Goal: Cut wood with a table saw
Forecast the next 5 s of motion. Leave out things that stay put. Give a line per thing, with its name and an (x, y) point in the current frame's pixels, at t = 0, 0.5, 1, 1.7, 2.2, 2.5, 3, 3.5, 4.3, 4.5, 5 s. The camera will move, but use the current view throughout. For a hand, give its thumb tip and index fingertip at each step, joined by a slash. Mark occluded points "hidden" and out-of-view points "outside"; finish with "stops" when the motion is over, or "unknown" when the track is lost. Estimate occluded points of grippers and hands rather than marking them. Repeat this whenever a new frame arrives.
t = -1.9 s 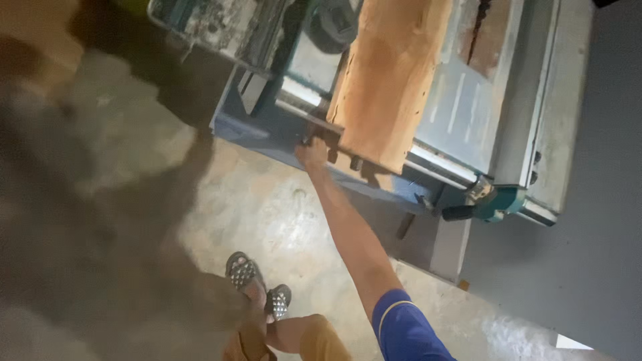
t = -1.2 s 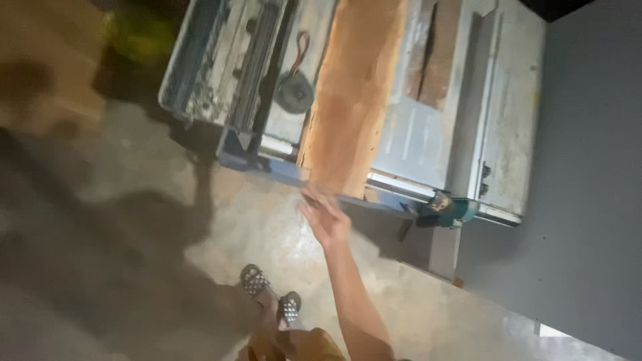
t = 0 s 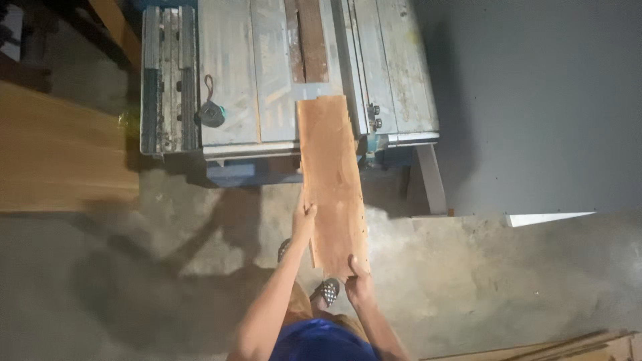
wide wooden plank: (332, 186) (335, 170) (332, 156) (330, 147) (330, 144) (331, 142) (332, 136) (332, 130) (331, 115) (328, 111) (330, 108)
left hand: (314, 208)/(303, 189) (322, 182)/(304, 154) (320, 167)/(305, 142) (320, 157)/(304, 133) (319, 155)/(303, 131) (319, 154)/(303, 131) (317, 148)/(302, 126) (318, 140)/(300, 118) (316, 123)/(300, 104) (318, 118)/(298, 100) (316, 112)/(299, 92)
right hand: (351, 260)/(349, 250) (356, 242)/(355, 254) (357, 229)/(353, 228) (360, 218)/(359, 219) (354, 212)/(352, 220) (356, 211)/(351, 211) (350, 200)/(354, 211) (355, 196)/(351, 198) (347, 173)/(348, 185) (344, 162)/(343, 174) (347, 199)/(336, 166)

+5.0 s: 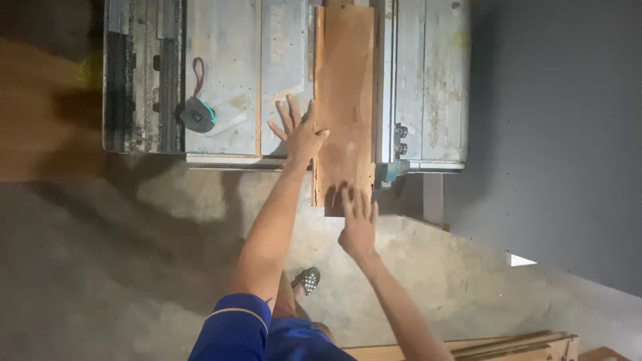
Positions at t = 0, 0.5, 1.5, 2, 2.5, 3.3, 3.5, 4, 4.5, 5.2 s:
wide wooden plank: (344, 109) (344, 100) (344, 79) (345, 73) (345, 60) (347, 50) (346, 50) (346, 45) (347, 33) (350, 27)
left hand: (330, 124)/(313, 96) (329, 126)/(314, 93) (268, 140)/(243, 112) (268, 130)/(242, 102) (266, 140)/(244, 112) (267, 139)/(244, 111) (272, 134)/(243, 105) (269, 141)/(246, 111) (270, 140)/(246, 111) (267, 144)/(243, 115)
right hand: (351, 232)/(344, 193) (352, 217)/(341, 173) (342, 196)/(341, 152) (355, 185)/(343, 144) (355, 180)/(342, 140) (359, 171)/(343, 130) (360, 170)/(346, 128) (360, 159)/(346, 114) (360, 149)/(345, 106) (360, 130)/(344, 86)

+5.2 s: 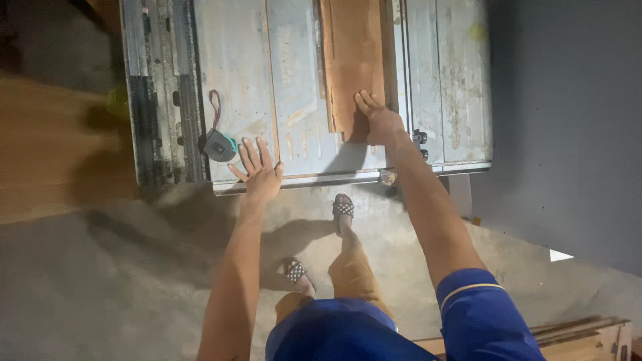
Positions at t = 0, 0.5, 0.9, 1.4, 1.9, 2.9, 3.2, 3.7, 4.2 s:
wide wooden plank: (356, 40) (355, 32) (356, 22) (354, 24) (356, 18) outside outside outside outside
right hand: (376, 142)/(356, 99) (377, 129)/(355, 86) (375, 125)/(355, 80) (375, 113)/(354, 67) (374, 104)/(353, 61) (369, 74)/(348, 28) (371, 56)/(347, 13) (365, 8)/outside outside

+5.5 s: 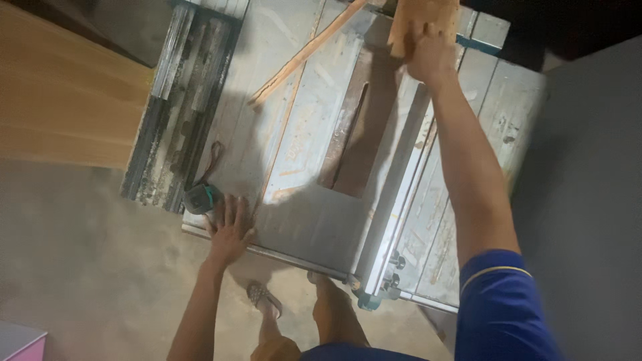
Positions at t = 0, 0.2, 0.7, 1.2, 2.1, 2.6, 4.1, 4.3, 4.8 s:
wide wooden plank: (427, 14) (447, 11) (550, 261) outside outside outside (220, 305) (226, 299) (223, 295)
thin wooden offcut strip: (311, 48) (311, 48) (311, 48) (311, 48) (311, 48) (311, 48) (325, 45) (319, 42) hidden
left hand: (259, 230)/(244, 200) (258, 232)/(244, 201) (259, 237)/(252, 209) outside outside outside (268, 129)/(260, 119) (242, 114)/(250, 119) (196, 33)/(215, 41)
right hand: (403, 64)/(413, 22) (467, 50)/(455, 16) (511, 262)/(508, 269) outside outside outside outside (257, 346)/outside (248, 343)/(255, 355)

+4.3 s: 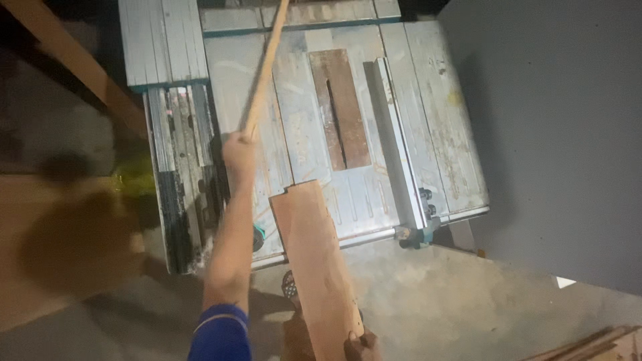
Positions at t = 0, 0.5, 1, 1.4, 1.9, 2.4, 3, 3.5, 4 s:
wide wooden plank: (319, 273) (315, 271) (296, 244) (270, 273) stops
black and teal tape measure: (257, 237) (257, 237) (245, 239) outside outside (357, 314) (334, 311) stops
left hand: (242, 138)/(248, 140) (186, 85)/(197, 89) (263, 248)/(247, 228) outside/(247, 355) (278, 347)/(272, 334) (275, 298)/(260, 290) (244, 296)/(236, 285) (235, 294)/(234, 289) (237, 297)/(236, 291)
right hand: (351, 332)/(358, 346) (342, 334)/(353, 340) (315, 287)/(324, 280) (317, 314)/(328, 299) outside/(315, 339) (350, 312)/(351, 294) (329, 312)/(332, 294) (327, 315)/(333, 299) (329, 316)/(329, 296)

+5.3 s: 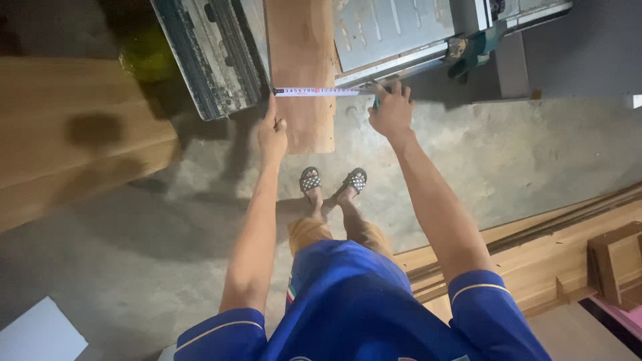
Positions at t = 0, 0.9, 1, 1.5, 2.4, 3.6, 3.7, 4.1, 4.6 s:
black and teal tape measure: (379, 98) (325, 133) (314, 122) (301, 89) (323, 65) stops
metal rip fence with teal clamp: (475, 12) (475, 12) (475, 12) outside outside outside outside outside outside
left hand: (282, 123)/(271, 97) (293, 120)/(271, 113) (292, 111)/(267, 115) (290, 110)/(266, 98) (377, 114)/(377, 98) (447, 52)/(453, 39) (446, 52)/(453, 39) (446, 51)/(452, 40) (447, 52)/(448, 44)
right hand: (370, 113)/(376, 92) (314, 144)/(322, 127) (299, 127)/(315, 110) (299, 121)/(326, 77) (433, 75)/(441, 68) (447, 95)/(451, 90) (446, 95)/(451, 90) (446, 96)/(451, 90) (444, 85)/(446, 86)

